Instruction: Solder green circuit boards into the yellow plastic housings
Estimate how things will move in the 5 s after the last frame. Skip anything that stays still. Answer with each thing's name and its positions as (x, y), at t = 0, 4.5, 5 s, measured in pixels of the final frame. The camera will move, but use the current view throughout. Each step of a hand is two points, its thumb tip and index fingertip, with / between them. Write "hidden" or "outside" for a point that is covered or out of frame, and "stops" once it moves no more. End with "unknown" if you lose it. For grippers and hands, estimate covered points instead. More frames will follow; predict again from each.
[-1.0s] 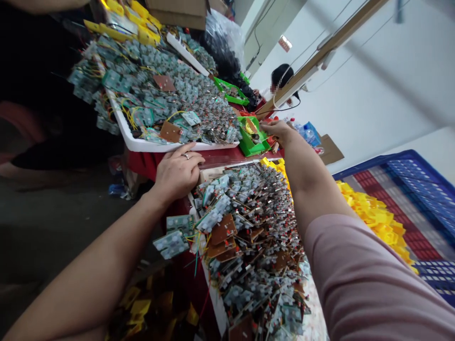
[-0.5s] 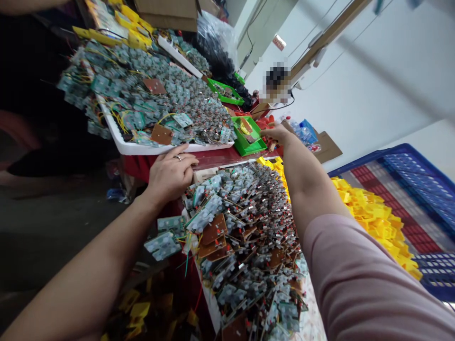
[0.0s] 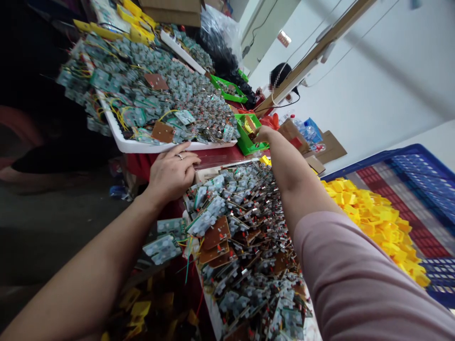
left hand: (191, 162)/(200, 162) outside outside

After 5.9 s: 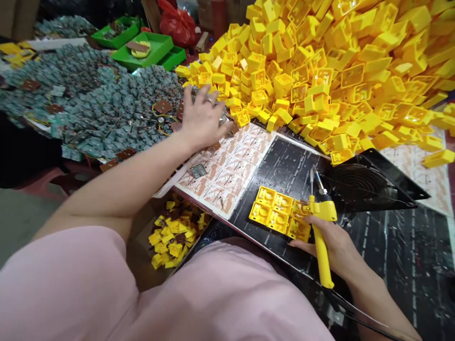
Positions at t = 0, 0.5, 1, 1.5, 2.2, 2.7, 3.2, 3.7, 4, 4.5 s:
yellow soldering iron: (321, 230) (356, 238) (405, 257) (327, 273) (317, 273) (337, 266) (342, 258) (347, 252) (322, 267) (313, 266)
green circuit board with wires: hidden (216, 149) hidden hidden hidden hidden (238, 206) hidden hidden hidden
left hand: (244, 126)/(235, 111) (251, 143)/(247, 149) (249, 200)/(249, 204) (248, 208)/(245, 212) (245, 209)/(243, 212) (247, 208)/(245, 208) (234, 204)/(234, 198) (249, 200)/(249, 203) stops
right hand: (295, 235)/(300, 220) (344, 248)/(357, 204) (430, 263)/(394, 234) (307, 266)/(315, 261) (295, 260)/(302, 265) (316, 256)/(318, 245) unknown

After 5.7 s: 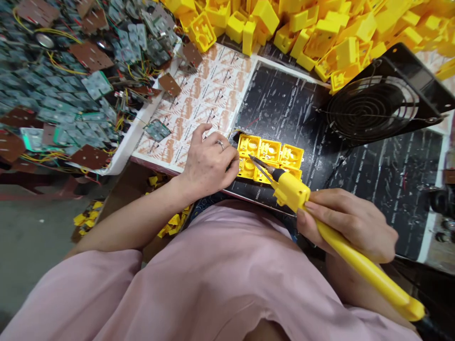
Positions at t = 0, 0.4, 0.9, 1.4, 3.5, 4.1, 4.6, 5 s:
yellow soldering iron: (318, 220) (298, 225) (312, 215) (302, 220) hidden (367, 201) (300, 129) (308, 148)
green circuit board with wires: hidden hidden hidden hidden (226, 153) (218, 164) (220, 169) (222, 169)
left hand: (236, 156)/(232, 164) (235, 157)/(233, 162) (235, 155)/(231, 161) (235, 156)/(232, 161) (232, 147)/(232, 143) (243, 118)/(244, 125) (231, 145)/(234, 145) (235, 150)/(236, 153)
right hand: (290, 205)/(297, 212) (274, 208)/(282, 215) (286, 203)/(292, 192) (280, 207)/(287, 214) unknown

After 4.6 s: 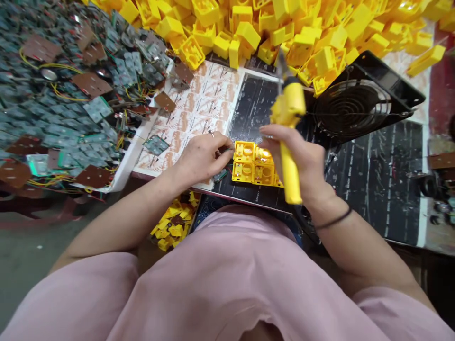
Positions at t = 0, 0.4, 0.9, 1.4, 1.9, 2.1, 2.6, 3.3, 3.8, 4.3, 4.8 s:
yellow soldering iron: (289, 133) (299, 149) (313, 202) (313, 200) (305, 200) (325, 197) (367, 174) (305, 191) (318, 193) (328, 190) (339, 186)
small green circuit board: (156, 145) (156, 145) (156, 145) (156, 145) (156, 145) (156, 145) (156, 145) (156, 145) (156, 145) (156, 145) (150, 130)
left hand: (228, 151)/(231, 151) (232, 156)/(233, 158) (233, 157)/(232, 159) (233, 158)/(230, 162) (234, 158)/(231, 161) (233, 159)/(231, 161) (233, 155)/(233, 157) (235, 149)/(234, 153) (236, 149)/(235, 153) (234, 150)/(234, 146) (154, 137)/(149, 125)
right hand: (264, 146)/(256, 134) (270, 162)/(270, 139) (290, 197)/(298, 187) (285, 193)/(295, 199) (279, 196)/(289, 201) (289, 193)/(298, 198) (413, 172)/(355, 151) (282, 184)/(291, 189) (297, 183)/(304, 185) unknown

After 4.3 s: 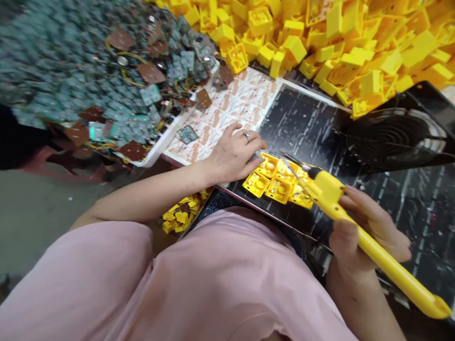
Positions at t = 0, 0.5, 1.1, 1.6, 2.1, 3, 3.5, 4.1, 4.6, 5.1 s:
yellow soldering iron: (350, 217) (364, 216) (341, 193) (382, 190) (381, 192) (327, 166) (408, 239) (362, 240) (359, 239) (373, 239)
small green circuit board: (187, 134) (187, 121) (268, 160) (326, 174) (323, 180) hidden hidden hidden hidden hidden
left hand: (256, 154)/(257, 151) (188, 127)/(186, 116) (254, 161)/(273, 148) (282, 181)/(292, 156) (288, 184)/(332, 160) (265, 154)/(264, 160) (271, 160)/(272, 163) (272, 164)/(266, 165) (277, 163)/(265, 165) (277, 162)/(265, 165)

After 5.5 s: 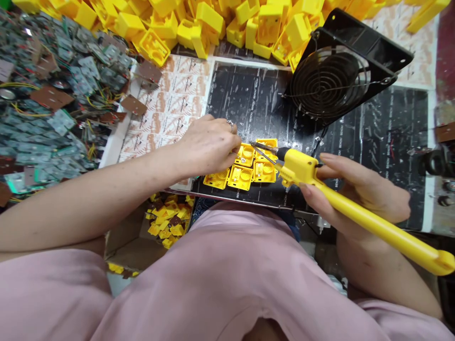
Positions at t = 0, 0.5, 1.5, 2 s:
yellow soldering iron: (328, 192) (330, 193) (293, 197) (313, 195)
right hand: (298, 183)/(323, 152) (300, 183)/(318, 168) (267, 188)/(280, 194) (279, 181)/(290, 188)

